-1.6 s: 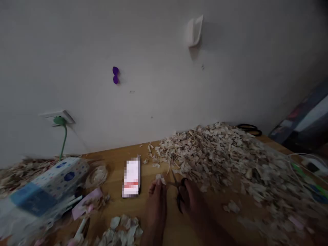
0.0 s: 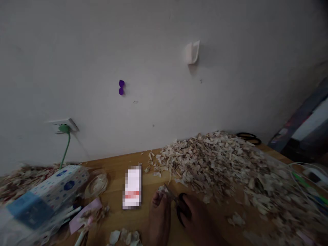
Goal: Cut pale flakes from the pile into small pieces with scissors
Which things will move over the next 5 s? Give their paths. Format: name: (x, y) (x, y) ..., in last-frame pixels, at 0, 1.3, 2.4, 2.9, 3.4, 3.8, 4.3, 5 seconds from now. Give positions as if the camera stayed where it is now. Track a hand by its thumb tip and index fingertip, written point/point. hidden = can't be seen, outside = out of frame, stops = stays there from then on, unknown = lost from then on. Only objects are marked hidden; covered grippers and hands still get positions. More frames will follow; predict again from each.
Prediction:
pale flake: (163, 189) (163, 192) (164, 191) (165, 191) (167, 191) (168, 192) stops
left hand: (167, 194)/(165, 190) (167, 193)/(166, 193) (167, 194)/(167, 193) (168, 195)/(168, 198) unknown
right hand: (183, 211)/(179, 199) (184, 212)/(180, 203) (185, 212)/(180, 205) (185, 213)/(181, 206) (185, 212)/(181, 205) (184, 211)/(181, 205) (185, 211)/(182, 207) (185, 211)/(181, 204)

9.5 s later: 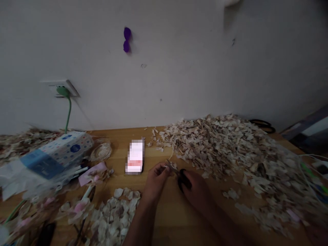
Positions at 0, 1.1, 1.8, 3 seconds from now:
black-handled scissors: (179, 174) (178, 175) (179, 176) (195, 172)
right hand: (183, 182)/(180, 176) (183, 182)/(179, 175) (183, 182)/(180, 177) (190, 172)/(187, 170)

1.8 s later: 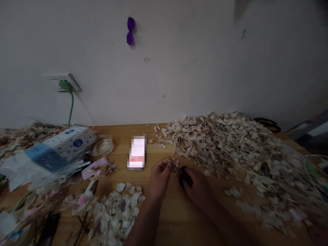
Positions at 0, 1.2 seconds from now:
black-handled scissors: (180, 172) (197, 169)
right hand: (185, 179)/(182, 174) (192, 169)/(189, 167)

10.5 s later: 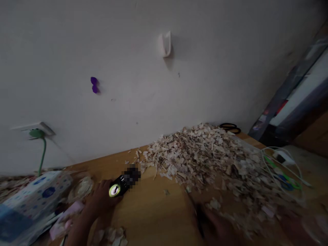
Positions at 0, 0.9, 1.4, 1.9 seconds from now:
black-handled scissors: (196, 209) (186, 187) (187, 182) (181, 182)
pale flake: hidden hidden (175, 157) (165, 186)
left hand: (118, 195)/(114, 182) (186, 156)/(188, 156) (178, 159)/(177, 158) (165, 185)/(165, 188)
right hand: (197, 200)/(194, 197) (183, 190)/(179, 186) (182, 184)/(180, 181) (172, 183)/(173, 177)

